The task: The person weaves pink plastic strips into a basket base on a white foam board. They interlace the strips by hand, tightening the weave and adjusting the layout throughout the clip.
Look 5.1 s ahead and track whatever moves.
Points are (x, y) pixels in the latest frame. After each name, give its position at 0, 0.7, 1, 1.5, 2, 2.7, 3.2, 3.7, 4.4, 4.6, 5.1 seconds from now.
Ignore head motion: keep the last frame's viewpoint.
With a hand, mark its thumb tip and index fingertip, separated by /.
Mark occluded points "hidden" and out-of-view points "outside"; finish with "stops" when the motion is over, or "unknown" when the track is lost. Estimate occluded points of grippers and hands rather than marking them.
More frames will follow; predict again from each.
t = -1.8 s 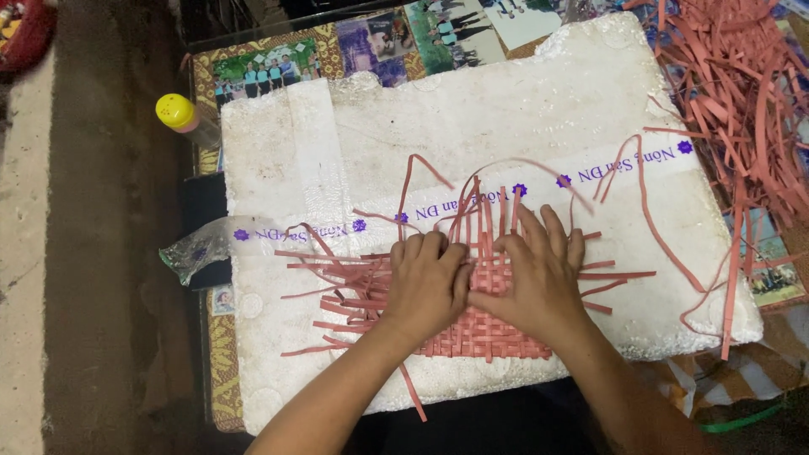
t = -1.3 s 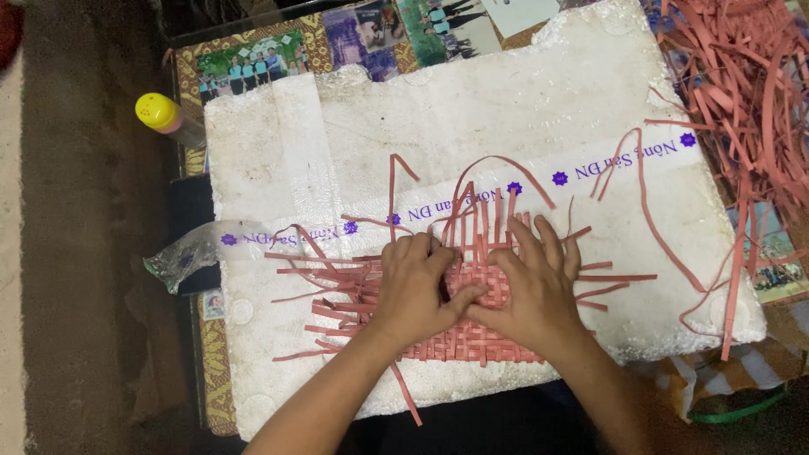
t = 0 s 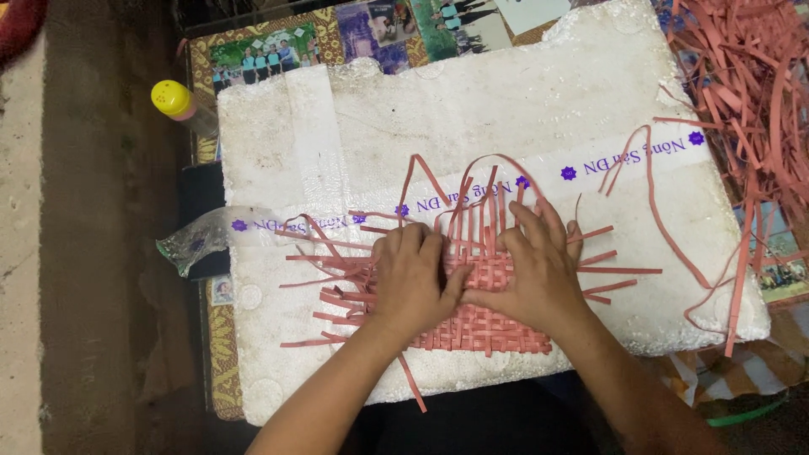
left hand: (467, 274)/(442, 249) (447, 273)/(446, 239) (446, 277)/(445, 240) (452, 277)/(449, 256) (466, 275)/(453, 258) (474, 299)/(477, 253) (484, 295)/(476, 259) (486, 291)/(476, 259) (519, 298)/(511, 253) (520, 295)/(513, 254) (521, 294)/(510, 270)
right hand: (462, 301)/(500, 254) (461, 294)/(469, 238) (458, 288)/(470, 249) (469, 294)/(473, 253) (486, 275)/(501, 246) (488, 288)/(502, 256) (490, 282)/(500, 262) (559, 265)/(558, 250) (551, 262)/(550, 255) (549, 275)/(551, 271) (558, 265)/(560, 263)

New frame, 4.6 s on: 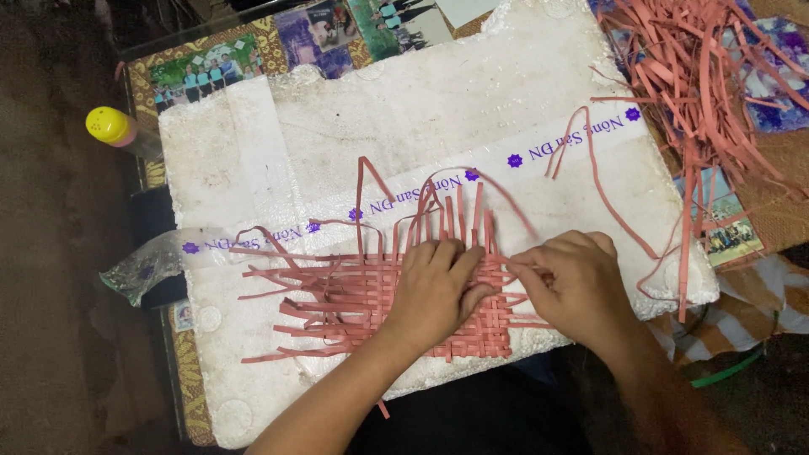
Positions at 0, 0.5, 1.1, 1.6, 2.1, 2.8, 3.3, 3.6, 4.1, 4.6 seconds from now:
left hand: (492, 291)/(481, 252) (492, 290)/(480, 268) (492, 287)/(482, 266) (490, 287)/(481, 269) (489, 287)/(481, 269) (488, 285)/(482, 267) (488, 289)/(478, 270) (487, 291)/(474, 274) (483, 290)/(471, 279) (483, 291)/(471, 280)
right hand: (516, 269)/(518, 265) (525, 257)/(528, 256) (491, 228)/(492, 207) (510, 221)/(510, 226) (490, 226)/(500, 221) (506, 248)/(502, 249) (503, 259)/(503, 255) (489, 272)/(485, 276) (497, 259)/(480, 262) (488, 258)/(495, 257)

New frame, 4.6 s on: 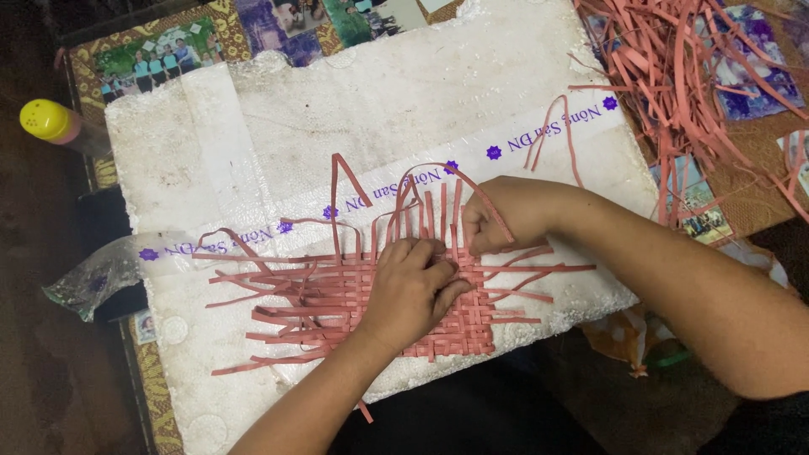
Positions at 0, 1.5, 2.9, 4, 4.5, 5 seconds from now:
left hand: (466, 285)/(453, 274) (469, 285)/(453, 274) (499, 328)/(475, 271) (497, 327)/(463, 285) (495, 332)/(463, 288) (488, 328)/(467, 284)
right hand: (470, 251)/(476, 250) (468, 244)/(472, 244) (479, 243)/(478, 259) (487, 260)/(469, 253) (499, 274)/(471, 263) (494, 279)/(475, 272)

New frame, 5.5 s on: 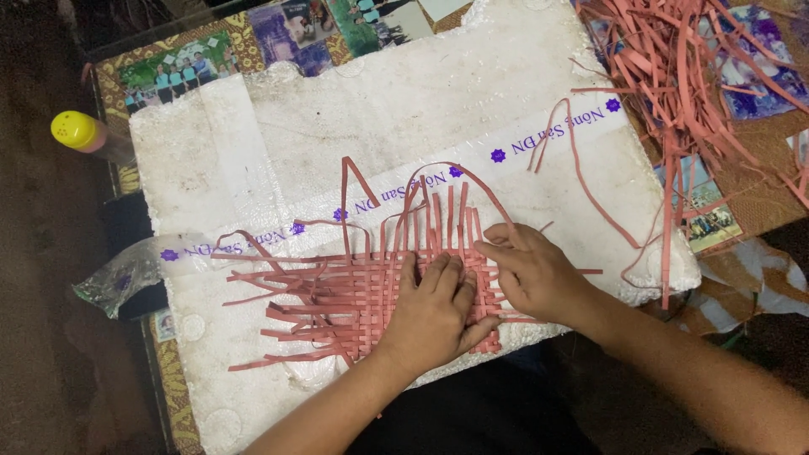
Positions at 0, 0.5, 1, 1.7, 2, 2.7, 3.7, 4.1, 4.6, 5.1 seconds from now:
left hand: (495, 321)/(473, 276) (491, 320)/(472, 279) (469, 285)/(471, 277) stops
right hand: (502, 264)/(476, 248) (500, 268)/(477, 265) (471, 226)/(473, 200) (481, 269)/(480, 263) (482, 271)/(471, 273) (464, 266)/(458, 265) (474, 245)/(482, 243) (475, 250)/(479, 244) (468, 254)/(475, 243) (472, 243)/(469, 250)

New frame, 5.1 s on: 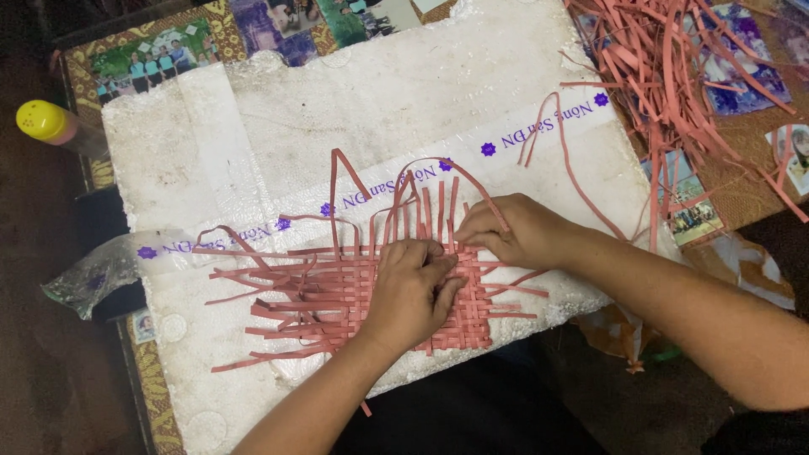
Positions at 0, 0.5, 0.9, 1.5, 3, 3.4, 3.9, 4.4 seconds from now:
right hand: (463, 238)/(460, 245) (457, 238)/(453, 238) (454, 244)/(449, 251) (459, 240)/(471, 246) (465, 249)/(471, 256) (463, 245)/(467, 252) (464, 246)/(470, 253) (477, 253)/(469, 262)

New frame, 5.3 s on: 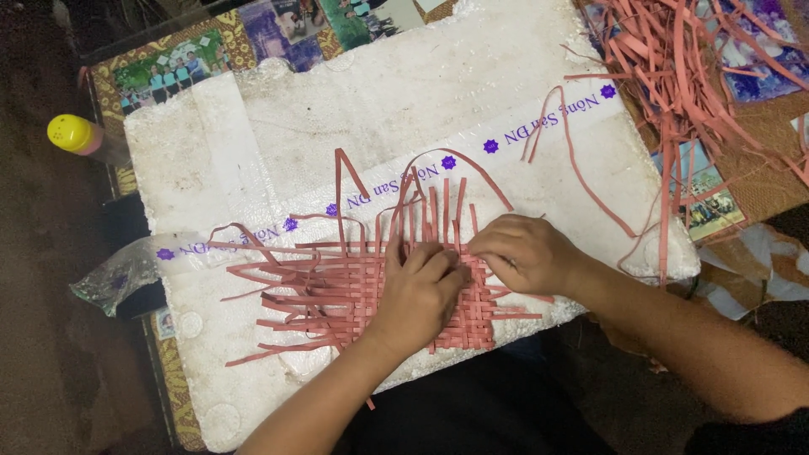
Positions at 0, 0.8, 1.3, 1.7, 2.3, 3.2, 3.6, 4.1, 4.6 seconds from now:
right hand: (481, 250)/(470, 256) (487, 256)/(486, 262) (477, 267)/(475, 278) (473, 270)/(468, 280) (477, 271)/(478, 272) (484, 275)/(482, 271) (476, 260)/(474, 259) (477, 267)/(471, 262) (477, 265)/(476, 265)

